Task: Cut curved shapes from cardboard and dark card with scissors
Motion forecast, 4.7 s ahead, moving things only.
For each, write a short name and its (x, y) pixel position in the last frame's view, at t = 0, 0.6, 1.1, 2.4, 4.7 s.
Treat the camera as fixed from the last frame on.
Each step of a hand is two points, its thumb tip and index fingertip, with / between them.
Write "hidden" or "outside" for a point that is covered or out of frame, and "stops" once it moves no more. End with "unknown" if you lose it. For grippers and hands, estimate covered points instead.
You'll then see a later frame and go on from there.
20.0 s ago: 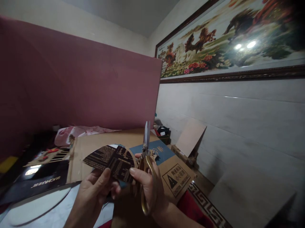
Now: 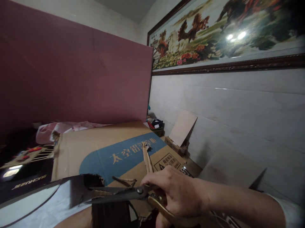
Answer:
gold-handled scissors: (145, 193) (144, 193) (145, 196) (142, 167) (126, 157)
curved dark printed card piece: (113, 214) (115, 217) (119, 219) (117, 215) (97, 171)
left hand: (121, 210)/(132, 198) outside/(134, 212) (125, 227)/(134, 212) (126, 214)/(136, 203) unknown
right hand: (155, 214)/(143, 194) (153, 218)/(140, 191) (151, 223)/(144, 197) (138, 194)/(143, 174) (117, 172)/(121, 156)

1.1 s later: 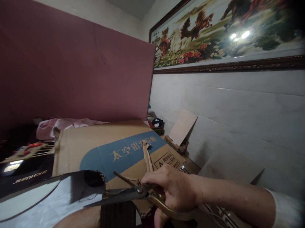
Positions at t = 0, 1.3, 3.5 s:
gold-handled scissors: (145, 193) (142, 164) (127, 155)
curved dark printed card piece: (119, 214) (118, 211) (98, 167)
left hand: (125, 222)/(134, 208) (127, 209)/(137, 199) unknown
right hand: (151, 219)/(144, 193) (138, 191)/(144, 171) (118, 168)/(122, 153)

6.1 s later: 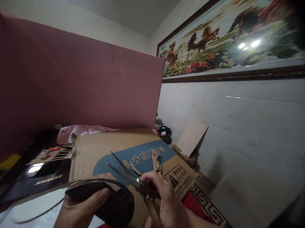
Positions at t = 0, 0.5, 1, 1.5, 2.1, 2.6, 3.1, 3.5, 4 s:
gold-handled scissors: (142, 189) (146, 192) (146, 196) (146, 185) (144, 176) (147, 165) (141, 177) (155, 157) (152, 159)
curved dark printed card piece: (107, 199) (111, 202) (114, 202) (112, 198) (111, 186) (119, 172) (130, 195) (121, 191) (121, 179)
left hand: (111, 186)/(107, 179) (118, 193)/(110, 184) (123, 192)/(115, 188) (116, 190)/(112, 186) (113, 169)/(108, 167) (107, 163)/(110, 158) (134, 198)/(135, 182) (128, 180)/(126, 173) (125, 173)/(122, 166)
right hand: (138, 212)/(139, 185) (154, 211)/(146, 185) (155, 217)/(148, 193) (152, 209)/(147, 187) (132, 202)/(139, 175) (135, 183)/(143, 160) (147, 209)/(134, 163) (147, 168)/(146, 154) (140, 173)/(141, 155)

